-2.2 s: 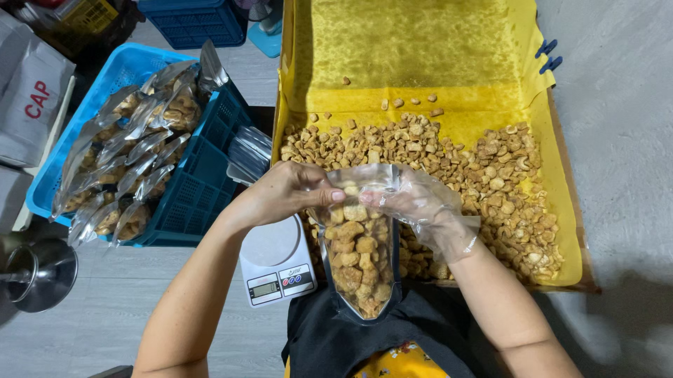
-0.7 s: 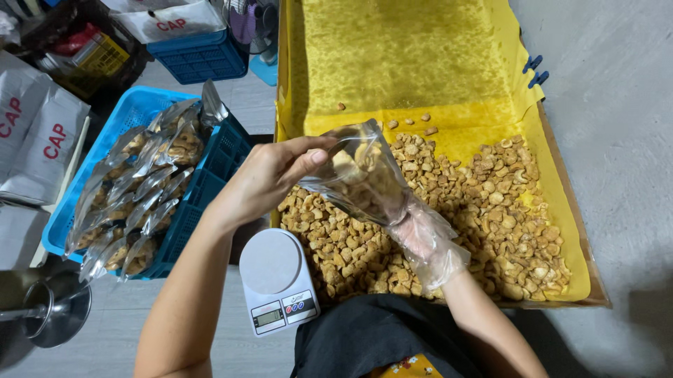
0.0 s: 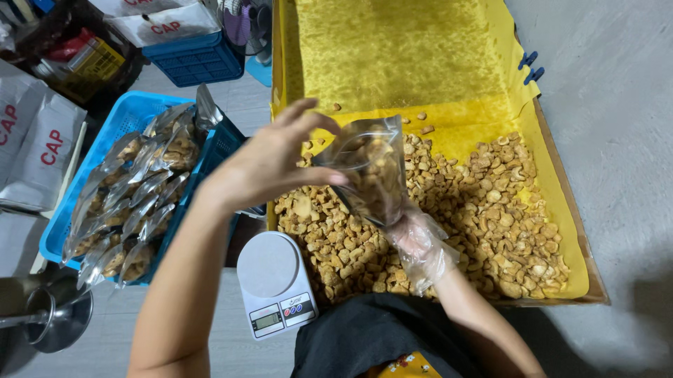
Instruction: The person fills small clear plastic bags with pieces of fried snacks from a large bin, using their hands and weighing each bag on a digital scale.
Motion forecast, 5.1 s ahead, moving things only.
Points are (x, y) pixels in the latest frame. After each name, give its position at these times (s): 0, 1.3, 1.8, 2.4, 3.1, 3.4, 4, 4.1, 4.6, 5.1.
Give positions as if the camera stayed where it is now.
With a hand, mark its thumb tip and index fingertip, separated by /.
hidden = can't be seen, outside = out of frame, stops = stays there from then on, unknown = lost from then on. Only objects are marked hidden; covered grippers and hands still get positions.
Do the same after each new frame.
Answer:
clear plastic snack pouch: (366, 170) (330, 280) (329, 278) (304, 282) (102, 120) (118, 93) (165, 114) (158, 116) stops
clear plastic snack pouch: hidden hidden hidden hidden hidden hidden hidden hidden (258, 205) (240, 201)
left hand: (334, 184)/(332, 138) (330, 210)/(330, 207) (276, 242)/(275, 236) (249, 276)/(244, 270) (75, 137)/(74, 102) (110, 105)/(105, 79) (166, 127)/(151, 105) (169, 128)/(158, 116) (259, 206)/(260, 216) (238, 202)/(237, 207)
right hand: (405, 208)/(382, 180) (343, 214)/(340, 214) (325, 210)/(328, 214) (288, 223)/(297, 227) (131, 79)/(104, 83) (137, 67)/(124, 66) (186, 103)/(178, 100) (190, 94)/(182, 89) (319, 177)/(317, 168) (368, 215)/(364, 205)

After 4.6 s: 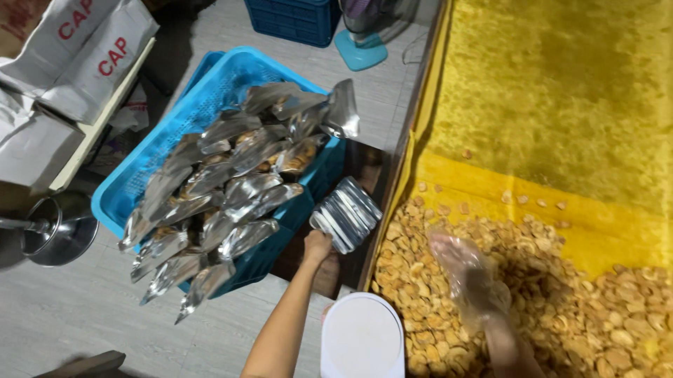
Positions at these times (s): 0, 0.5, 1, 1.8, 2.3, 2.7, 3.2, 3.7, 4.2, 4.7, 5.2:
clear plastic snack pouch: (331, 228) (325, 229) (469, 292) (507, 291) (525, 297) (521, 301) (538, 339) (562, 359) (536, 348) (600, 372) (596, 354)
left hand: (333, 231)/(328, 239) (323, 230)/(318, 233) (484, 339)/(476, 339) (522, 348)/(537, 336) (475, 328)/(492, 289) (523, 361)/(522, 291) (465, 300)/(459, 300) (495, 297)/(489, 290) (475, 283)/(471, 278) (491, 295)/(488, 300) (593, 370)/(600, 364)
right hand: (439, 251)/(436, 235) (478, 317)/(475, 302) (489, 338)/(486, 346) (525, 333)/(514, 335) (528, 326)/(518, 329) (541, 341)/(527, 323) outside/(600, 355) outside outside outside (569, 354)/(575, 336)

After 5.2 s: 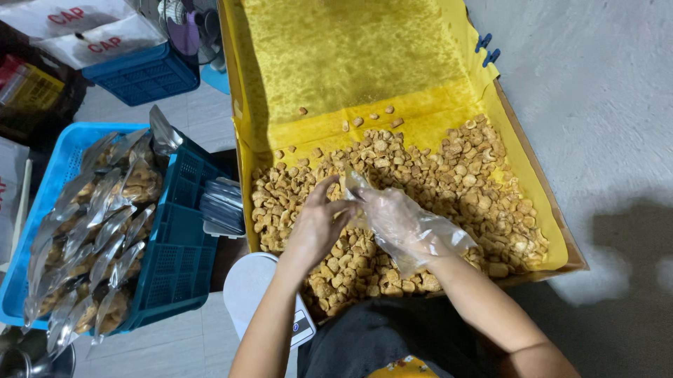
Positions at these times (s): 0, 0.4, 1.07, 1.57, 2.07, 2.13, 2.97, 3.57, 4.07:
clear plastic snack pouch: (356, 196) (274, 171) (269, 194) (305, 203) (391, 194) (393, 194) (354, 184) (271, 206) (310, 200)
left hand: (352, 207)/(358, 201) (252, 191)/(264, 155) (248, 219)/(251, 185) (289, 218)/(293, 184) (387, 212)/(384, 183) (393, 209)/(387, 183) (345, 195)/(338, 162) (265, 220)/(249, 189) (305, 215)/(296, 178)
right hand: (346, 207)/(354, 193) (338, 149)/(327, 126) (349, 207)/(339, 182) (387, 228)/(383, 216) (425, 160)/(418, 128) (424, 160)/(421, 129) (388, 151)/(384, 149) (340, 223)/(345, 215) (367, 224)/(367, 217)

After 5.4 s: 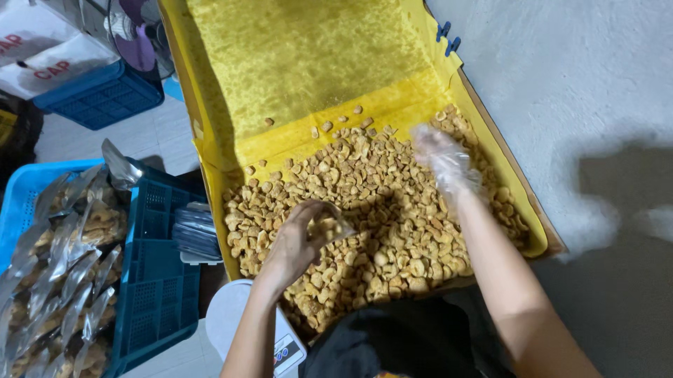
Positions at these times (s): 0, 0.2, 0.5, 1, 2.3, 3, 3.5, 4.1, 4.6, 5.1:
clear plastic snack pouch: (327, 226) (312, 239) (310, 233) (323, 216) (320, 246) (270, 290) (280, 293) (196, 365) (180, 372) outside
left hand: (325, 237)/(330, 208) (301, 254)/(307, 226) (299, 250)/(300, 216) (319, 232)/(314, 198) (303, 262)/(310, 231) (252, 315)/(254, 277) (267, 315)/(270, 279) outside/(169, 357) outside outside
right hand: (435, 178)/(418, 139) (385, 165)/(403, 150) (364, 191)/(371, 166) (362, 189)/(356, 187) (374, 211)/(371, 202) (339, 237)/(339, 236) (282, 290)/(266, 268) (314, 245)/(304, 235) (302, 268)/(295, 257) (297, 272)/(291, 261)

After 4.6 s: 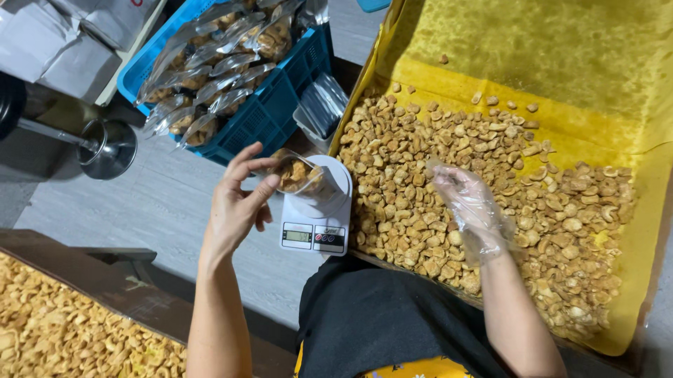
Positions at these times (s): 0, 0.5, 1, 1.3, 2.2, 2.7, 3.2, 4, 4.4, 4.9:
clear plastic snack pouch: (305, 178) (301, 176) (318, 163) (349, 120) (410, 60) (380, 89) (391, 95) (420, 141) (435, 155) (436, 153)
few fried snack pieces: hidden hidden hidden hidden hidden hidden hidden (501, 203) (558, 142) (452, 134)
left hand: (269, 182)/(270, 170) (291, 211)/(252, 139) (301, 161)/(292, 160) (321, 82)/(307, 86) (422, 137)/(381, 68) (393, 152)/(360, 88) (403, 158)/(373, 95) (423, 187)/(404, 129) (429, 201)/(410, 135) (425, 195)/(411, 132)
right hand: (433, 183)/(430, 170) (429, 181)/(428, 170) (422, 191)/(420, 186) (416, 199)/(410, 189) (483, 216)/(481, 202) (438, 227)/(433, 211) (440, 270)/(435, 239) (519, 206)/(497, 184) (567, 174)/(569, 142) (549, 178)/(539, 168)

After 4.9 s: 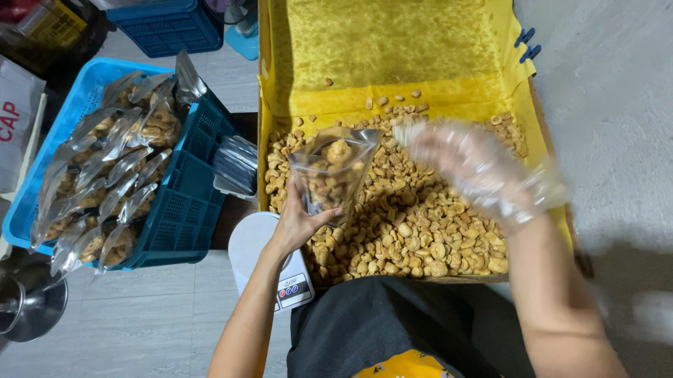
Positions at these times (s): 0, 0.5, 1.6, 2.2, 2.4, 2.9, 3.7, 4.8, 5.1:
clear plastic snack pouch: (333, 172) (339, 156) (354, 262) (349, 262) (351, 260) (364, 263) (351, 258) outside outside
few fried snack pieces: (338, 152) (337, 129) hidden hidden hidden hidden hidden hidden hidden
left hand: (341, 213)/(304, 165) (356, 205)/(304, 153) (341, 228)/(345, 214) (336, 229)/(347, 214) (333, 225)/(351, 196) (348, 216)/(341, 218) (323, 218)/(314, 210) outside outside
right hand: (413, 160)/(405, 154) (376, 200)/(357, 194) (400, 209)/(358, 194) (376, 210)/(346, 192) (365, 210)/(346, 187) (364, 209)/(359, 198) (366, 195)/(353, 183) (184, 187)/(178, 180) (140, 195)/(139, 190)

